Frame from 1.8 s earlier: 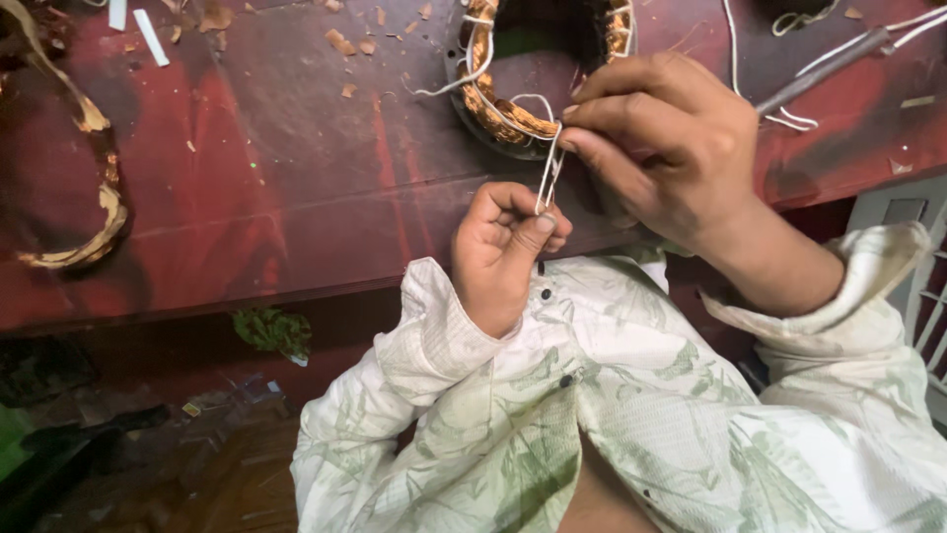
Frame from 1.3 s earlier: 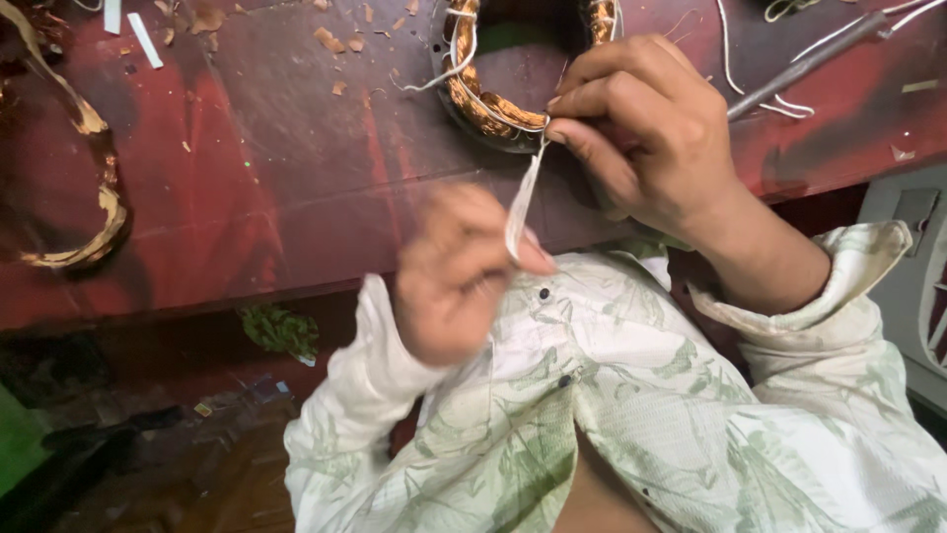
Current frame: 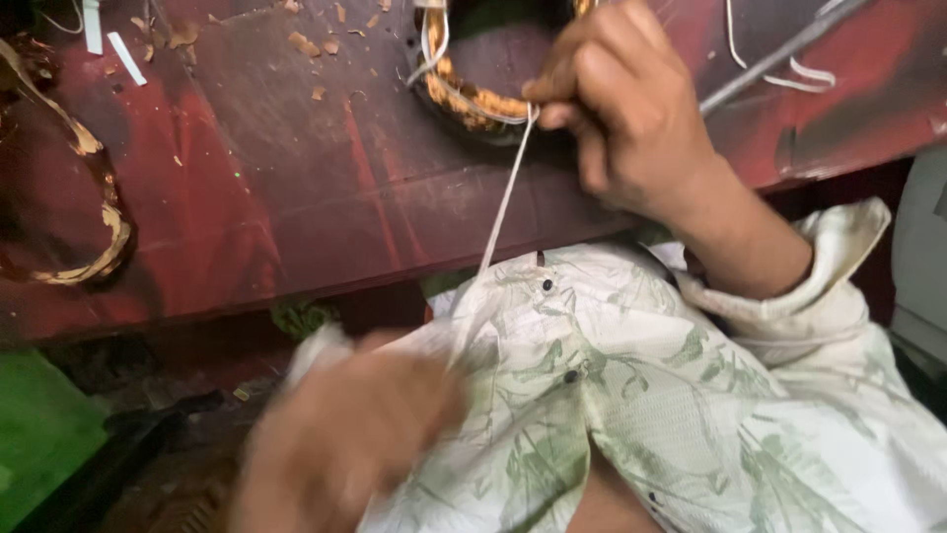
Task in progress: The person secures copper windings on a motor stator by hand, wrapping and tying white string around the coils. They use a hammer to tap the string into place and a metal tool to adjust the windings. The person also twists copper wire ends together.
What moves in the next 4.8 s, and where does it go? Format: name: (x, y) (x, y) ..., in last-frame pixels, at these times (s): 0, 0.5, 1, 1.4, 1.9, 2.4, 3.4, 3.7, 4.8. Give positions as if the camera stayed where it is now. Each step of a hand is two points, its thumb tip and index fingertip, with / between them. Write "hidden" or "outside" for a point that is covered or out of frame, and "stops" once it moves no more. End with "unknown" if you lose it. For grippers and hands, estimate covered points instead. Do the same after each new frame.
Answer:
white lacing string: (500, 215) (462, 141) (456, 148) (443, 162) (504, 199) (516, 116) (470, 123) (483, 128) (477, 129)
hammer: (747, 77) (747, 77) (747, 77) (747, 77) (747, 77) (747, 77) (747, 77) (636, 155) (593, 127)
left hand: (326, 209)/(379, 220) (314, 136)/(366, 128) (336, 161)/(267, 67) (353, 175)/(269, 86) (448, 312)/(466, 291) (334, 18)/(410, 63) (478, 138)/(402, 58) (521, 141)/(421, 43) (524, 128)/(428, 40)
right hand: (556, 101)/(565, 94) (563, 92)/(569, 85) (564, 101)/(575, 95) (563, 99)/(571, 89) (564, 96)/(577, 87) (556, 105)/(566, 99) (645, 77)/(633, 44) (661, 145)/(644, 110) (635, 156)/(623, 122)

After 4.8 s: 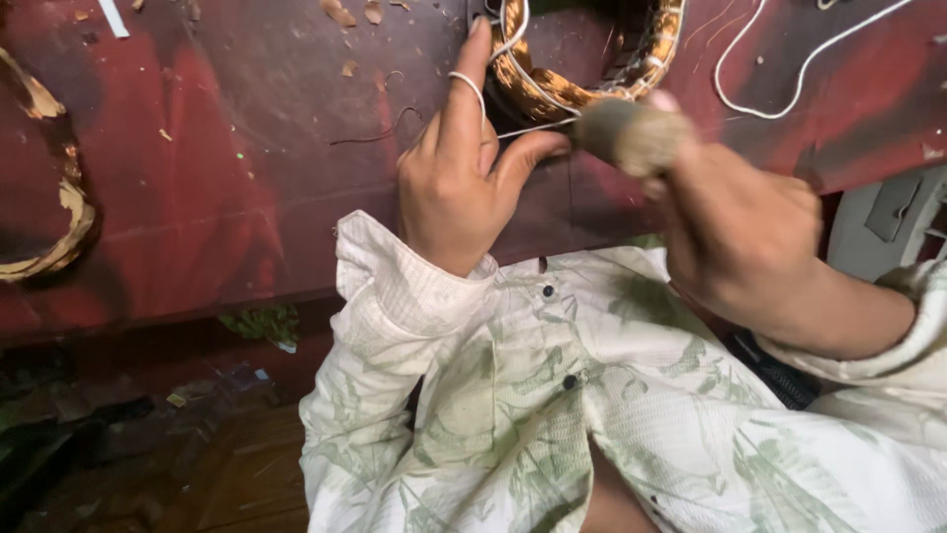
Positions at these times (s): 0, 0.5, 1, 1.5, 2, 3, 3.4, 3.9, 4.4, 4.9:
white lacing string: (515, 133) (523, 125) (534, 121) (531, 119) (529, 126) (568, 182) (606, 212) (616, 208) (595, 229) (689, 204)
hammer: (644, 141) (818, 239) (654, 105) (658, 51) (638, 105) (758, 71) stops
short thin copper wire: (385, 135) (385, 135) (385, 135) (385, 135) (385, 135) (385, 135) (385, 135) (422, 138) (536, 182) (694, 242)
left hand: (563, 135)/(473, 30) (594, 129)/(480, 25) (611, 123)/(496, 11) (603, 127)/(494, 21) (602, 129)/(490, 28) (604, 281)/(607, 228) (544, 487)/(571, 504) (426, 154)/(417, 112) (422, 170)/(409, 168) (709, 254)/(734, 263)
right hand: (683, 174)/(680, 138) (799, 124)/(800, 59) (738, 161)/(716, 101) (682, 128)/(646, 75) (688, 150)/(646, 99) (650, 158)/(654, 135) (578, 265)/(567, 254) (614, 368)/(595, 351) (576, 342)/(571, 327) (701, 248)/(757, 199)

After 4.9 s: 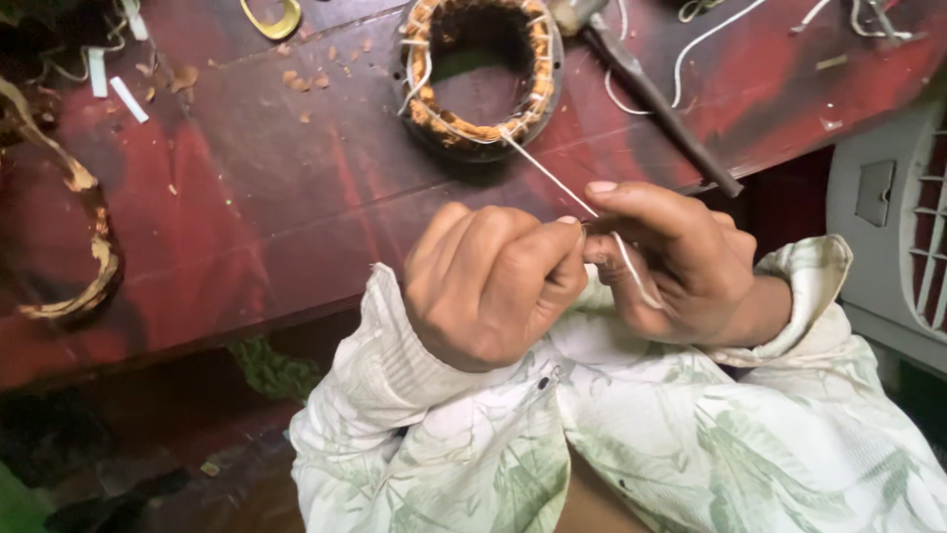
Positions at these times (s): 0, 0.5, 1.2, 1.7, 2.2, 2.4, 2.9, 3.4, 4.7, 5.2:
white lacing string: (570, 192) (594, 183) (588, 185) (593, 188) (599, 193) (643, 216) (720, 228) (668, 211) (720, 236) (722, 208)
short thin copper wire: (587, 225) (592, 232) (595, 222) (601, 233) (606, 239) (624, 236) (663, 271) (703, 307) (680, 260) (682, 263)
left hand: (563, 220)/(562, 217) (557, 235)/(539, 232) (567, 223)/(568, 213) (582, 238)/(576, 226) (582, 231)/(581, 213) (605, 225)/(618, 199) (648, 229)/(699, 188) (695, 262)/(746, 222) (699, 250)/(710, 232) (707, 257)/(718, 204)
right hand: (594, 229)/(616, 178) (677, 197)/(689, 178) (623, 211)/(648, 189) (622, 238)/(656, 206) (629, 263)/(652, 223) (675, 280)/(700, 238) (714, 278)/(766, 249) (744, 328)/(785, 304) (691, 255)/(717, 243) (688, 260)/(732, 247)

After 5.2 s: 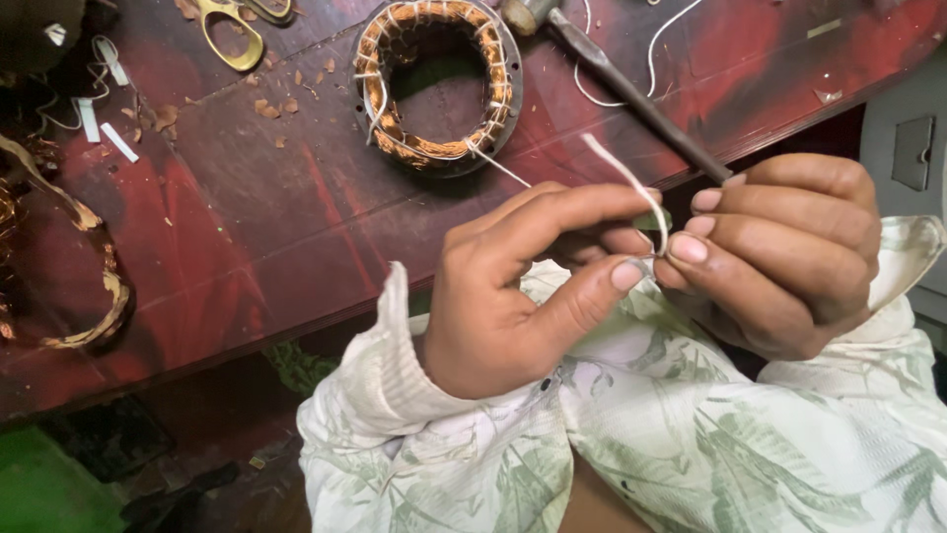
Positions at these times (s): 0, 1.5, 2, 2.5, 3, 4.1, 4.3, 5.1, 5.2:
white lacing string: (651, 207) (606, 294) (606, 299) (611, 295) (614, 298) (616, 293) (613, 291) (610, 284) (609, 282)
short thin copper wire: (651, 258) (646, 268) (642, 269) (658, 256) (670, 244) (654, 246) (662, 242) (650, 245) (644, 252)
left hand: (633, 264)/(640, 207) (637, 272)/(633, 248) (620, 264)/(632, 240) (623, 257)/(642, 238) (649, 267)/(651, 235) (617, 255)/(646, 232) (606, 252)/(640, 229) (614, 248)/(633, 234) (615, 245)/(628, 229)
right hand: (631, 262)/(667, 248) (645, 263)/(659, 227) (651, 268)/(670, 243) (659, 266)/(694, 253) (678, 237)/(708, 212) (659, 244)/(689, 214) (667, 231)/(676, 200) (680, 261)/(703, 220) (656, 265)/(686, 224)

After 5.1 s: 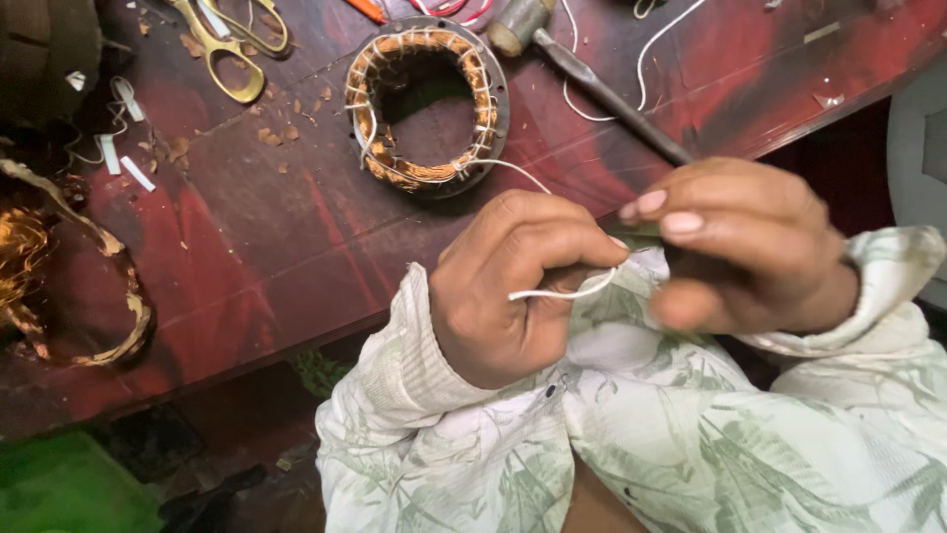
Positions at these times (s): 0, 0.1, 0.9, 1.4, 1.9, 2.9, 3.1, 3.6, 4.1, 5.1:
white lacing string: (586, 292) (585, 289) (608, 218) (598, 237) (597, 234) (517, 210) (481, 248) (449, 197) (458, 230) (427, 177)
short thin copper wire: (624, 252) (622, 258) (634, 228) (642, 230) (650, 229) (534, 153) (515, 141) (516, 198) (517, 256) (439, 195)
left hand: (593, 255)/(604, 242) (593, 251)/(599, 237) (595, 249)/(556, 233) (602, 250)/(539, 263) (598, 251)/(536, 254) (457, 220)/(461, 199) (441, 244)/(443, 228) (441, 226)/(442, 218) (442, 223)/(436, 206) (422, 155)/(408, 123)
right hand: (659, 266)/(681, 223) (637, 270)/(663, 229) (659, 238)/(658, 195) (688, 225)/(670, 193) (744, 195)/(679, 211) (681, 179)/(645, 147) (539, 175)/(548, 131) (560, 277)/(554, 263) (520, 262)/(528, 264) (488, 106)/(479, 95)

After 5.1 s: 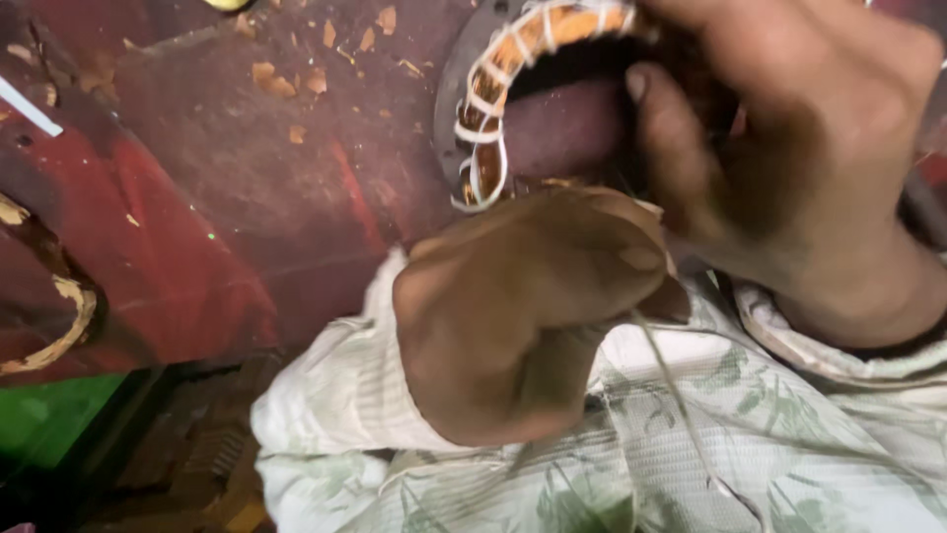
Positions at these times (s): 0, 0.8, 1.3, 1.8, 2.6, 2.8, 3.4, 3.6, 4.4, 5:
white lacing string: (666, 378) (638, 427) (624, 437) (677, 350) (585, 278) (591, 312) (583, 339) (576, 345) (620, 334) (620, 331)
short thin copper wire: (728, 492) (710, 426) (719, 427) (750, 429) hidden hidden hidden (717, 324) (645, 206) (610, 230)
left hand: (619, 259)/(653, 251) (635, 383)/(593, 381) (673, 429)/(617, 374) (736, 290)/(643, 286) (579, 361)/(559, 363) (582, 359)/(572, 372) (558, 380)/(563, 407) (571, 385)/(550, 406) (635, 356)/(602, 347) (636, 342)/(607, 334)
right hand: (698, 99)/(693, 76) (656, 104)/(645, 91) (661, 110)/(653, 101) (650, 146)/(638, 141) (748, 510)/(734, 508) (747, 512)/(750, 501) (643, 409)/(639, 403) (715, 369)/(725, 348) (736, 245)/(705, 234) (660, 248)/(648, 242)

